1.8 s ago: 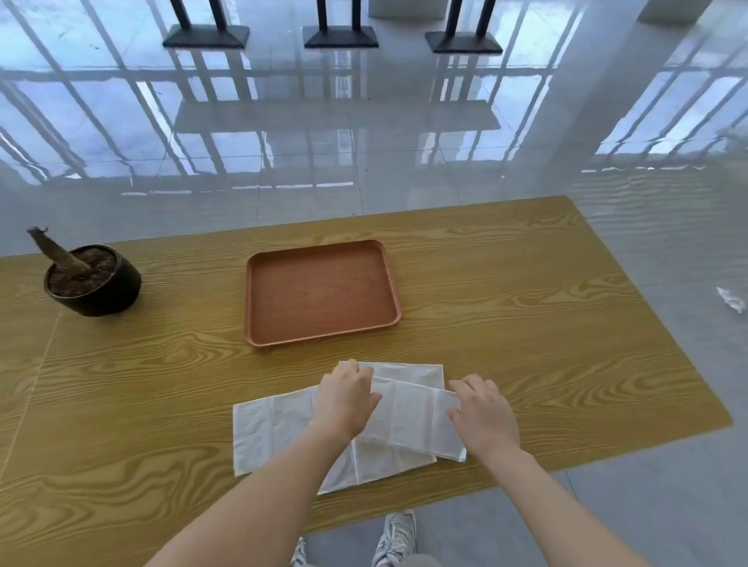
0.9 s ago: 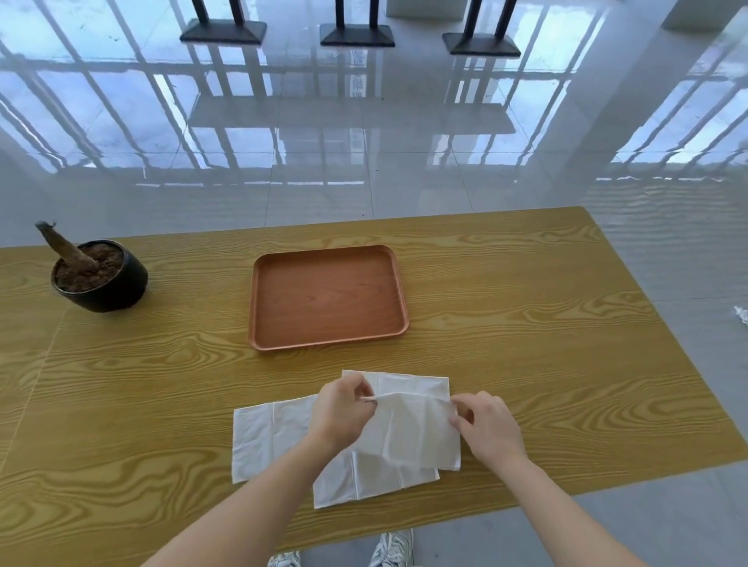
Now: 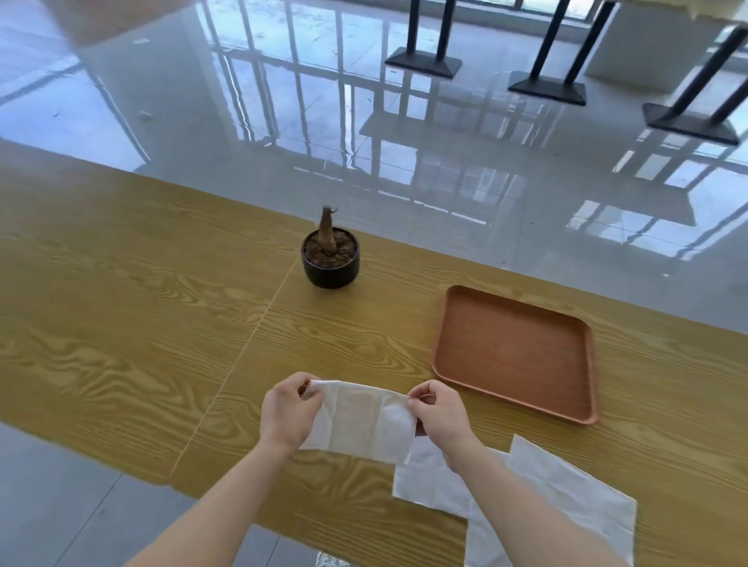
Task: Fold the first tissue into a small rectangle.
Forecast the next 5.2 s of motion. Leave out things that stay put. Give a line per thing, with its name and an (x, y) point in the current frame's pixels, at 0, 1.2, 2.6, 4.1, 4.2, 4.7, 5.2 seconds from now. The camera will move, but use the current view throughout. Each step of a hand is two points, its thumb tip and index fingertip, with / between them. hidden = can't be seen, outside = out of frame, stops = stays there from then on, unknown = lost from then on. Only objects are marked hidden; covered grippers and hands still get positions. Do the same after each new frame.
white paper tissue: (358, 421) (326, 410) (330, 403) (330, 421) (330, 420) (335, 425) (337, 426)
left hand: (321, 392)/(323, 392) (301, 429)/(297, 406) (314, 419)/(309, 406) (297, 451)/(305, 446) (300, 451)/(306, 444) (322, 462)/(321, 417) (320, 435)/(317, 413)
right hand: (412, 405)/(411, 402) (357, 389)/(355, 374) (360, 389)/(363, 377) (361, 430)/(354, 429) (358, 429)/(352, 427) (351, 424)/(349, 423) (352, 430)/(368, 427)

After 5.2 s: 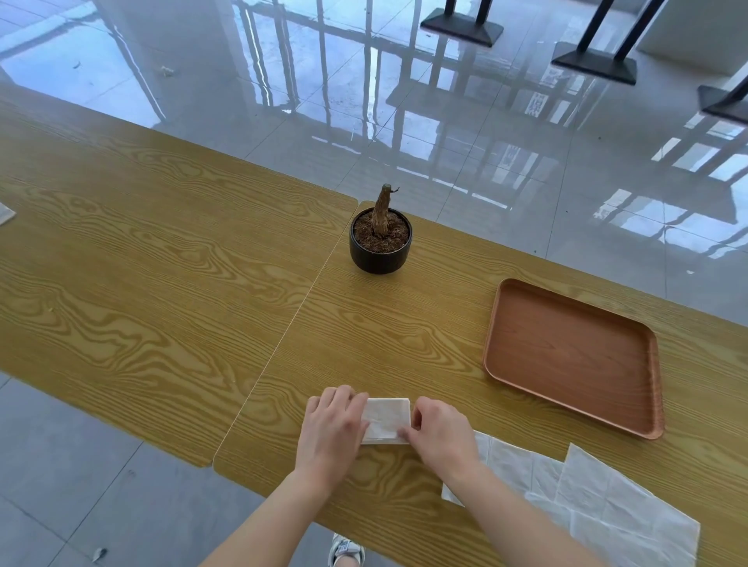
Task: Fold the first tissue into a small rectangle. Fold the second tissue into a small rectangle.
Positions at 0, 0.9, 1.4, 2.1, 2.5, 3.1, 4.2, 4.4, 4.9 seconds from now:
white paper tissue: (385, 421) (405, 414) (415, 372) (418, 356) stops
white paper tissue: (508, 470) (508, 470) (508, 470) (508, 470) (508, 470) (547, 501) (530, 496) (526, 495) (534, 507)
white paper tissue: (573, 532) (573, 532) (573, 532) (573, 532) (573, 532) outside outside stops
left hand: (367, 429)/(363, 406) (397, 419)/(386, 404) (383, 402)/(391, 405) (399, 394)/(402, 380) (407, 410)/(412, 390) (476, 521)/(489, 488) (447, 507)/(450, 483) (446, 506)/(451, 482) (460, 501)/(461, 473)
right hand: (399, 426)/(418, 426) (417, 401)/(429, 406) (426, 358)/(435, 357) (425, 380)/(431, 359) (485, 413)/(487, 394) outside/(603, 532) (547, 466)/(543, 452) (546, 464)/(543, 464) (558, 503)/(554, 475)

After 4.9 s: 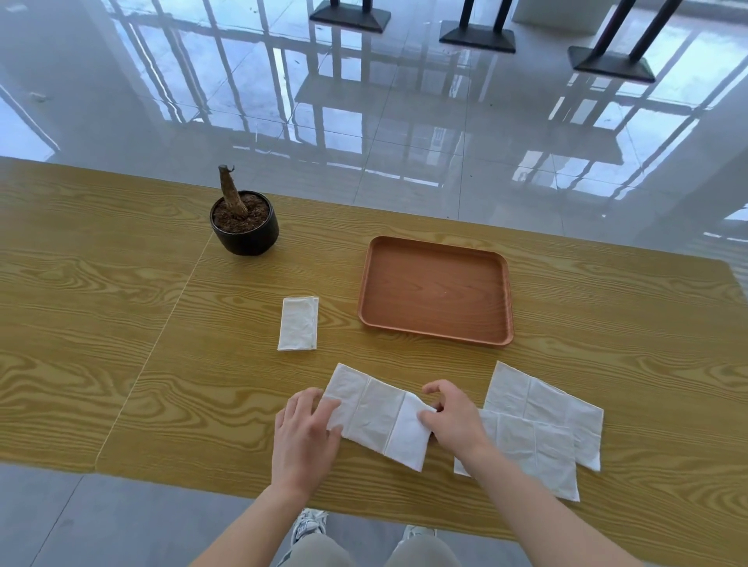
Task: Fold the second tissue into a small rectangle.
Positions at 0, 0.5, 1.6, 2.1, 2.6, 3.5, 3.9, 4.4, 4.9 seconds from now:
white paper tissue: (376, 415) (366, 407) (362, 410) (363, 412) (365, 413) (366, 412) (369, 424) (367, 432) (372, 436)
left hand: (343, 436)/(341, 412) (380, 434)/(383, 430) (344, 454)/(347, 447) (342, 456)/(343, 447) (335, 392)/(325, 384) (348, 398)/(347, 381) (342, 418)/(344, 415) (334, 453)/(340, 450) (349, 451)/(354, 431)
right hand: (425, 415)/(422, 393) (403, 402)/(408, 387) (387, 427)/(380, 418) (388, 417)/(383, 409) (381, 369)/(381, 365) (386, 379)/(387, 379) (392, 402)/(389, 402) (389, 426)/(384, 424) (392, 435)/(383, 424)

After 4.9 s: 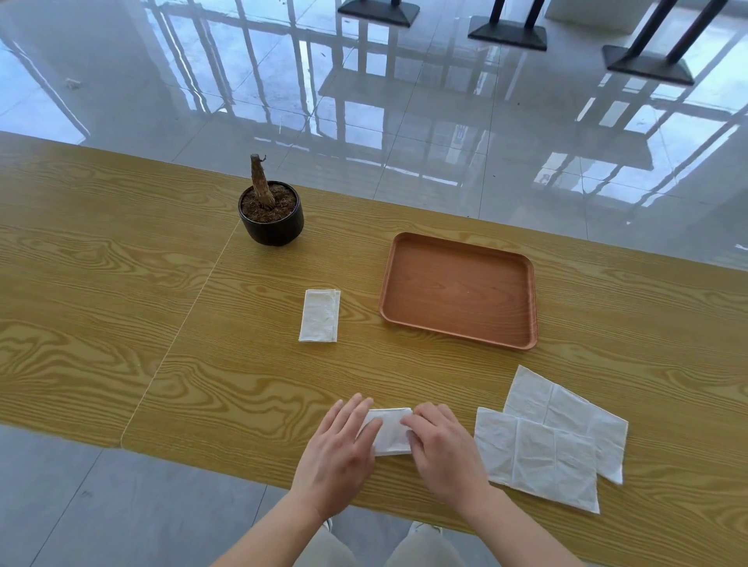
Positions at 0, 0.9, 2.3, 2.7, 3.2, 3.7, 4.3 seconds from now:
white paper tissue: (389, 431) (384, 432) (385, 434) (384, 434) (385, 403) (386, 393) (356, 361)
left hand: (366, 445)/(372, 425) (383, 471)/(373, 414) (374, 420)/(365, 408) (360, 423)/(364, 422) (364, 419)/(361, 420) (371, 413)/(366, 414) (341, 384)/(335, 377)
right hand: (410, 432)/(401, 420) (386, 474)/(397, 416) (413, 442)/(416, 445) (406, 435)/(416, 432) (402, 426)/(409, 425) (388, 418)/(393, 437) (362, 382)/(368, 396)

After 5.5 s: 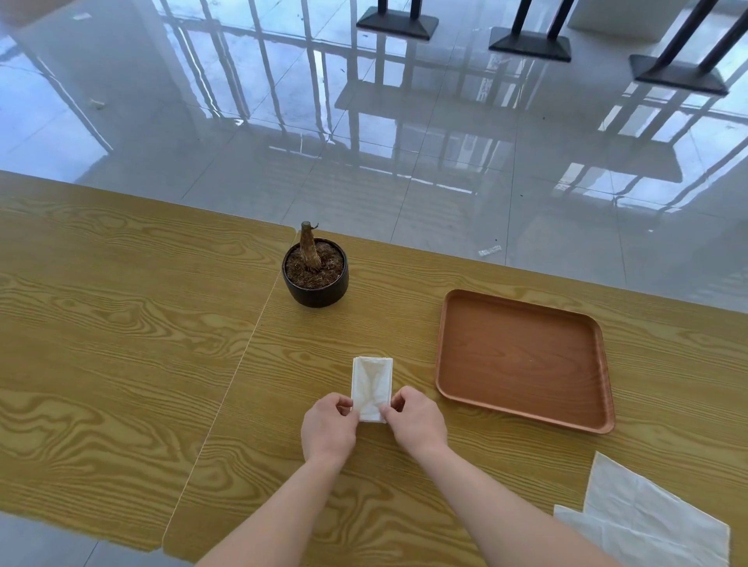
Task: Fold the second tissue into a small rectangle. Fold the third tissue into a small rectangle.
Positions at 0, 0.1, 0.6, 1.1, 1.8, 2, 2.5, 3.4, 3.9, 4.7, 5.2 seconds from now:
white paper tissue: (608, 545) (608, 545) (608, 545) (608, 545) (592, 548) (587, 546) (595, 545) (491, 494) (473, 472) (468, 485) (467, 490)
left hand: (355, 408)/(352, 402) (355, 407)/(351, 402) (349, 403)/(348, 394) (430, 436)/(425, 420) outside outside outside (464, 492)/(469, 484) (420, 500)/(436, 503) (432, 507)/(427, 482) (448, 526)/(440, 485)
right hand: (383, 402)/(393, 409) (384, 399)/(394, 402) (388, 398)/(392, 401) (473, 448)/(476, 455) outside outside outside (560, 504)/(560, 512) (569, 526)/(543, 507) (538, 523)/(542, 516) (535, 523)/(538, 541)

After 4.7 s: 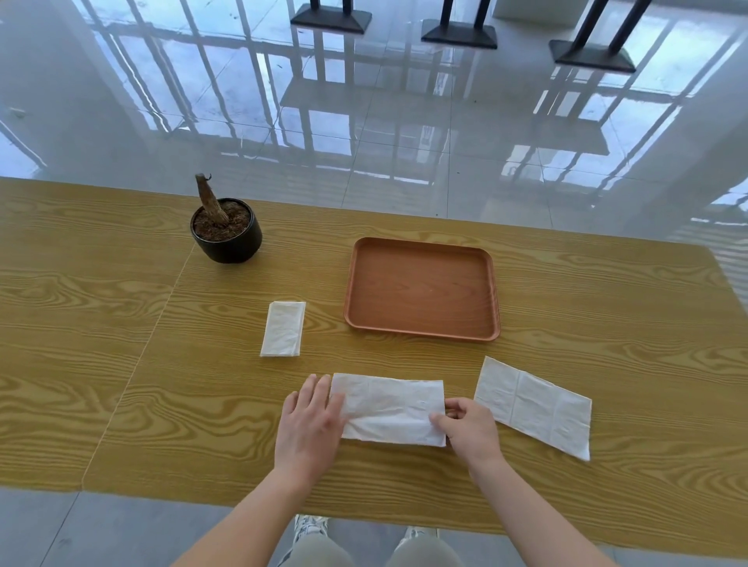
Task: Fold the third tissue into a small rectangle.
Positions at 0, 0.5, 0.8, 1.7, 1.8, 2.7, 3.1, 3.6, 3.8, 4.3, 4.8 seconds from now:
white paper tissue: (388, 409) (387, 414) (369, 413) (367, 414) (367, 415) (367, 412) (368, 411) (373, 426) stops
left hand: (341, 418)/(337, 399) (354, 431)/(348, 399) (349, 430)/(343, 397) (355, 440)/(349, 416) (352, 445)/(350, 422) (349, 400)/(339, 370) (350, 388)/(349, 374) (342, 432)/(350, 426) (327, 454)/(345, 447) (349, 454)/(352, 427) (360, 411)/(352, 403)
right hand: (432, 417)/(435, 411) (427, 414)/(429, 428) (410, 396)/(404, 416) (396, 433)/(393, 423) (398, 435)/(392, 424) (385, 373)/(390, 378) (388, 379)/(389, 377) (402, 416)/(394, 415) (411, 433)/(393, 431) (395, 442)/(383, 425) (396, 433)/(403, 435)

